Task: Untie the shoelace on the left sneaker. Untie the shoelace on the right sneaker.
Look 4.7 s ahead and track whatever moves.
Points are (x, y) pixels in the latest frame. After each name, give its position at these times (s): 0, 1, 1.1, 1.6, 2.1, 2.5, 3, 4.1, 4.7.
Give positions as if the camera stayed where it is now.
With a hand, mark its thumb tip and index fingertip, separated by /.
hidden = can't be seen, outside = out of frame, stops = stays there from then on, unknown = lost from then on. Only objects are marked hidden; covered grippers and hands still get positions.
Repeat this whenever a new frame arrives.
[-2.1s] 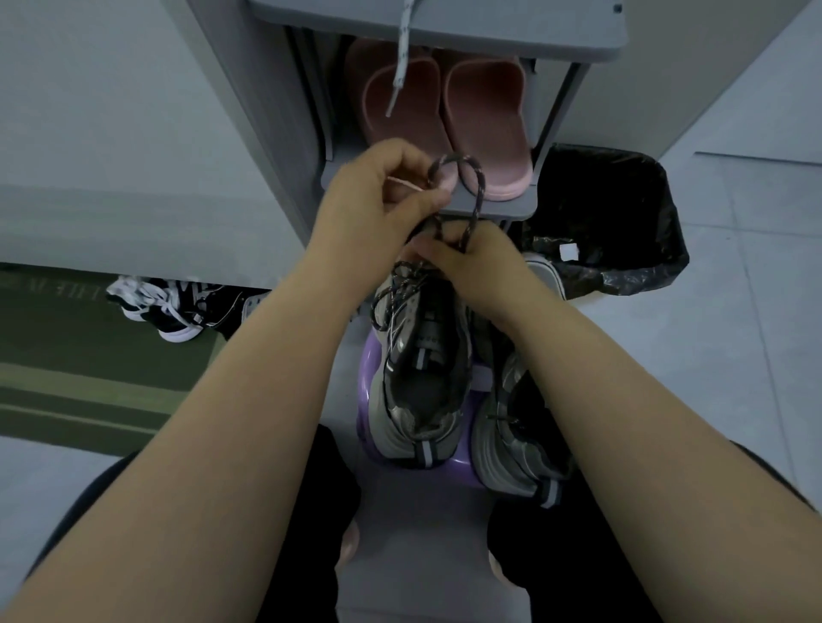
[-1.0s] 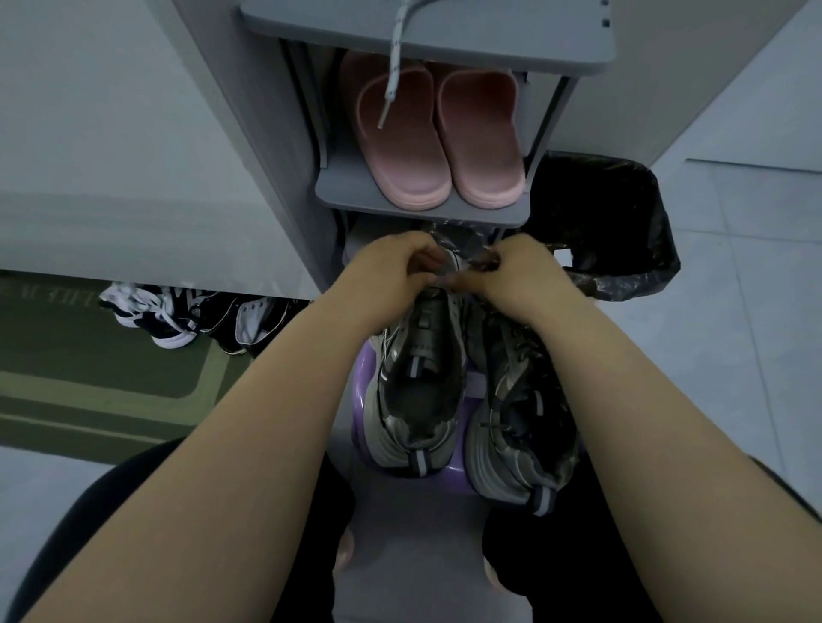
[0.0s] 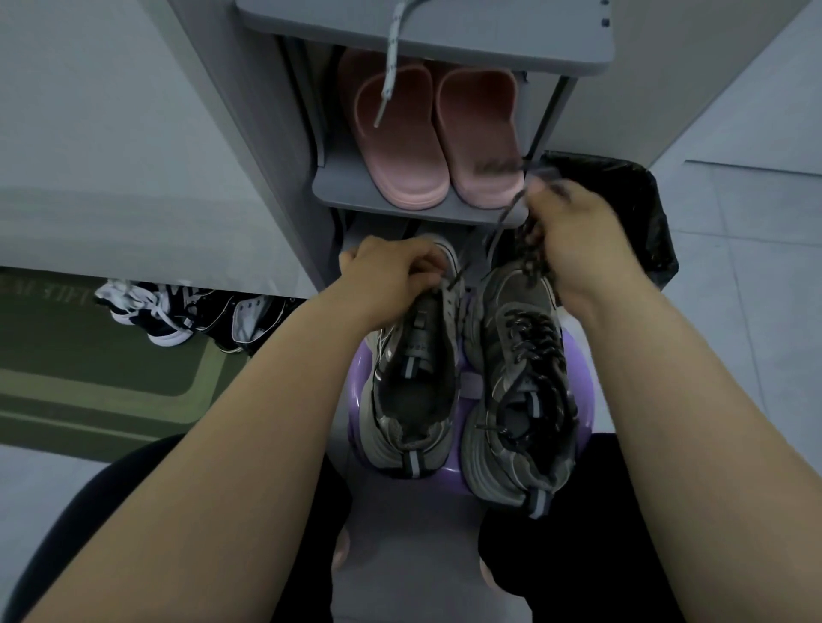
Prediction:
dark speckled shoelace: (529, 212) (510, 250) (501, 250) (497, 240) (509, 251) (591, 258) (590, 237) hidden hidden
left hand: (437, 268)/(447, 261) (450, 274)/(460, 270) (455, 278)/(455, 271) (453, 264)/(452, 263) (450, 276)/(456, 272) (505, 316)/(490, 300) (542, 370)/(513, 340) (517, 339)/(518, 334) (506, 344)/(503, 349)
right hand: (526, 179)/(512, 200) (508, 214)/(510, 234) (502, 212)/(504, 232) (464, 251)/(463, 259) (481, 267)/(497, 279) (585, 235)/(578, 241) (652, 204)/(629, 221) (545, 365)/(552, 359) (557, 356)/(575, 363)

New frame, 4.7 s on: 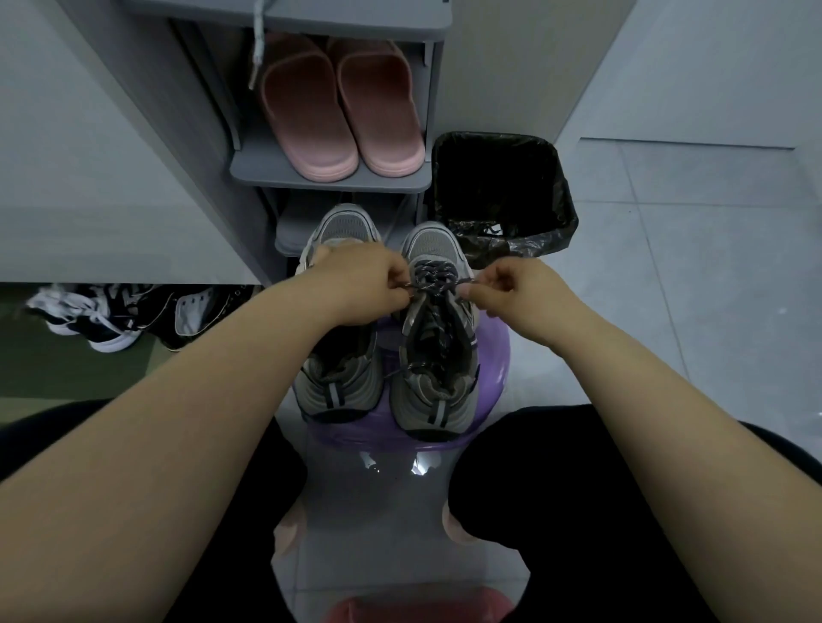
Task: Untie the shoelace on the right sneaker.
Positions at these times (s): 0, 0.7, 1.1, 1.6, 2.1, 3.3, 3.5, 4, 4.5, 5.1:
left hand: (410, 286)/(409, 291) (392, 260)/(388, 264) (413, 272)/(414, 250) (406, 275)/(396, 280) (420, 291)/(421, 281) (432, 287)/(426, 285) (424, 271)/(423, 275) (418, 278)/(424, 263) (405, 271)/(405, 271) (385, 255)/(371, 245)
right hand: (456, 292)/(474, 298) (460, 301)/(476, 311) (460, 293)/(469, 293) (508, 243)/(503, 251) (434, 307)/(447, 297) (442, 290)/(445, 294) (449, 269)/(449, 275) (458, 277)/(465, 286) (474, 291)/(491, 301) (516, 274)/(525, 290)

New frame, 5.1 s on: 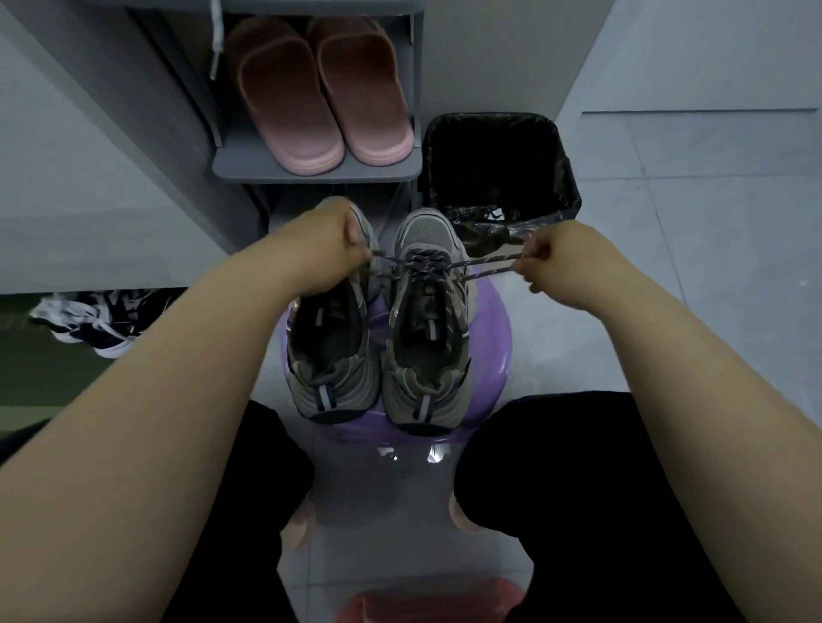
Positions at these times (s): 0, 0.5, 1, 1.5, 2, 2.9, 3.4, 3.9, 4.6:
left hand: (373, 249)/(357, 239) (391, 269)/(382, 270) (408, 264)/(395, 249) (381, 238)/(379, 240) (408, 270)/(402, 269) (355, 240)/(360, 163) (417, 242)/(411, 244) (411, 241)/(415, 239) (402, 250)/(405, 244)
right hand: (512, 261)/(522, 278) (446, 274)/(458, 279) (446, 284)/(456, 288) (458, 263)/(468, 272) (424, 291)/(442, 288) (446, 256)/(437, 220) (446, 252)/(452, 269) (449, 244)/(449, 257) (468, 255)/(468, 256)

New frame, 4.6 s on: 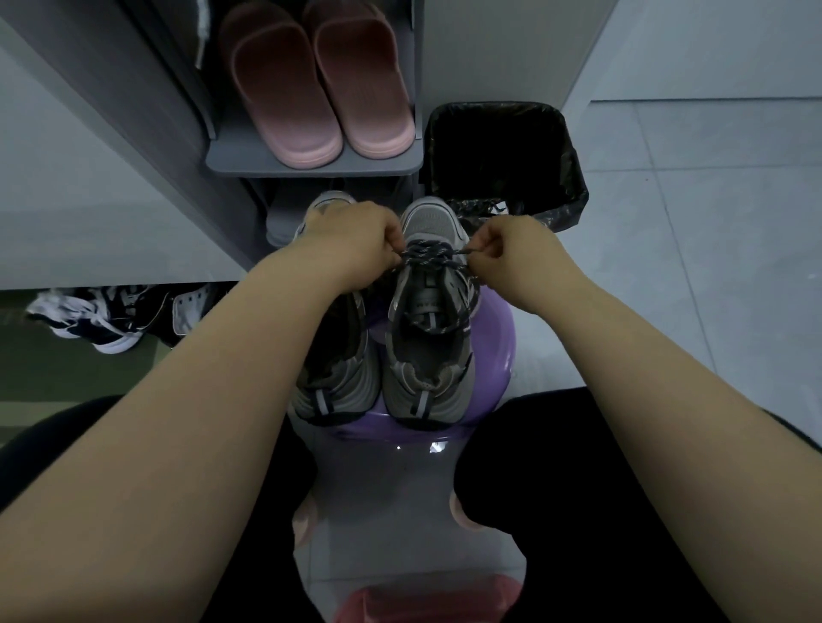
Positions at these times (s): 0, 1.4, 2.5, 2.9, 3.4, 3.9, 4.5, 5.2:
dark speckled shoelace: (432, 254) (430, 249) (446, 244) (443, 243) (451, 239) (429, 252) stops
left hand: (403, 248)/(406, 241) (364, 228)/(353, 230) (395, 232)/(390, 231) (402, 239)/(408, 228) (409, 249)/(411, 249) (402, 242)/(407, 236) (409, 249)/(409, 247) (416, 232)/(410, 223)
right hand: (471, 252)/(471, 254) (501, 243)/(500, 254) (489, 220)/(481, 224) (445, 262)/(459, 261) (469, 237)/(473, 242) (425, 245)/(435, 277) (438, 253)/(445, 258) (446, 241)/(455, 247)

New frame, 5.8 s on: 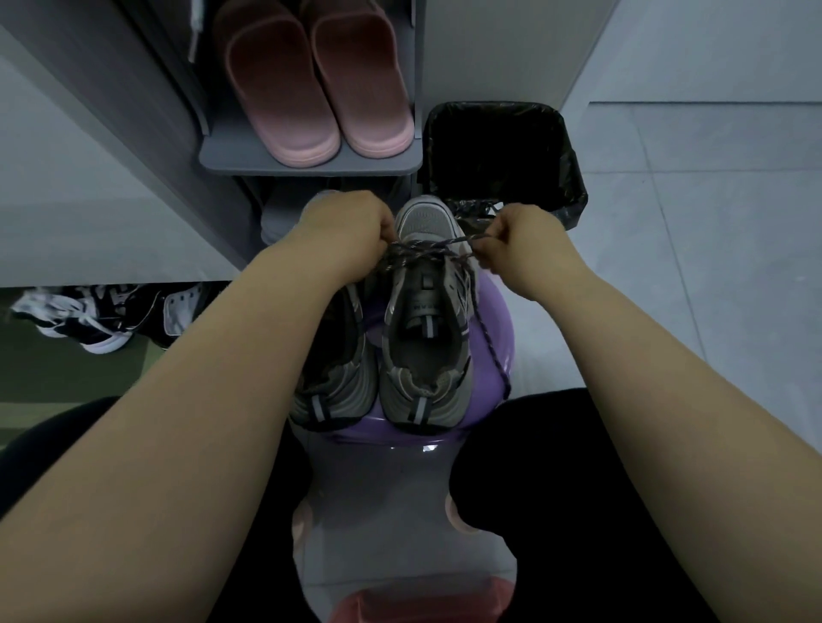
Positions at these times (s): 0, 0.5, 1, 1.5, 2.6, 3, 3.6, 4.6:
left hand: (387, 236)/(397, 232) (402, 248)/(398, 244) (397, 237)/(386, 239) (354, 191)/(359, 209) (304, 160)/(302, 158) (402, 241)/(405, 236) (410, 239)/(405, 237) (398, 212)/(400, 218)
right hand: (472, 238)/(484, 248) (453, 251)/(474, 266) (457, 252)/(471, 258) (504, 238)/(526, 244) (490, 222)/(488, 228) (477, 222)/(484, 239) (466, 226)/(478, 240) (455, 225)/(454, 230)

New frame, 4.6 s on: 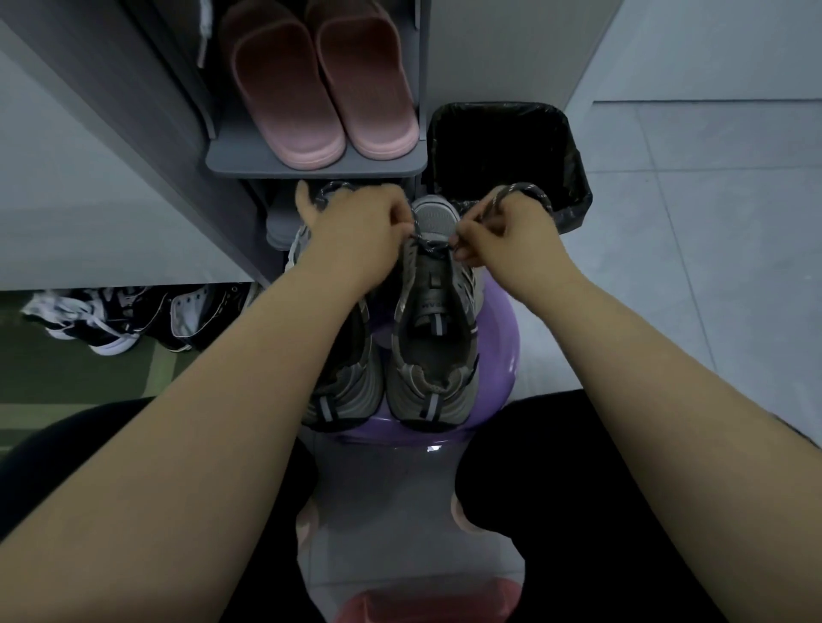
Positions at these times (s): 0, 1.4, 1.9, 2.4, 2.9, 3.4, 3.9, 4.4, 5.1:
dark speckled shoelace: (438, 240) (469, 180) (425, 195) (435, 191) (426, 185) (452, 161) (467, 170) (462, 176) (484, 198)
left hand: (404, 214)/(406, 219) (418, 220)/(414, 223) (432, 153)/(428, 160) (428, 238)/(426, 227) (429, 140)/(423, 138) (428, 230)/(432, 222) (410, 204)/(405, 213) (402, 205)/(395, 208) (437, 226)/(454, 220)
right hand: (461, 226)/(460, 231) (535, 82)/(528, 88) (407, 219)/(428, 234) (412, 202)/(419, 196) (419, 153)/(395, 169) (426, 160)/(409, 168) (462, 155)/(444, 160) (452, 169)/(434, 173) (469, 204)/(472, 218)

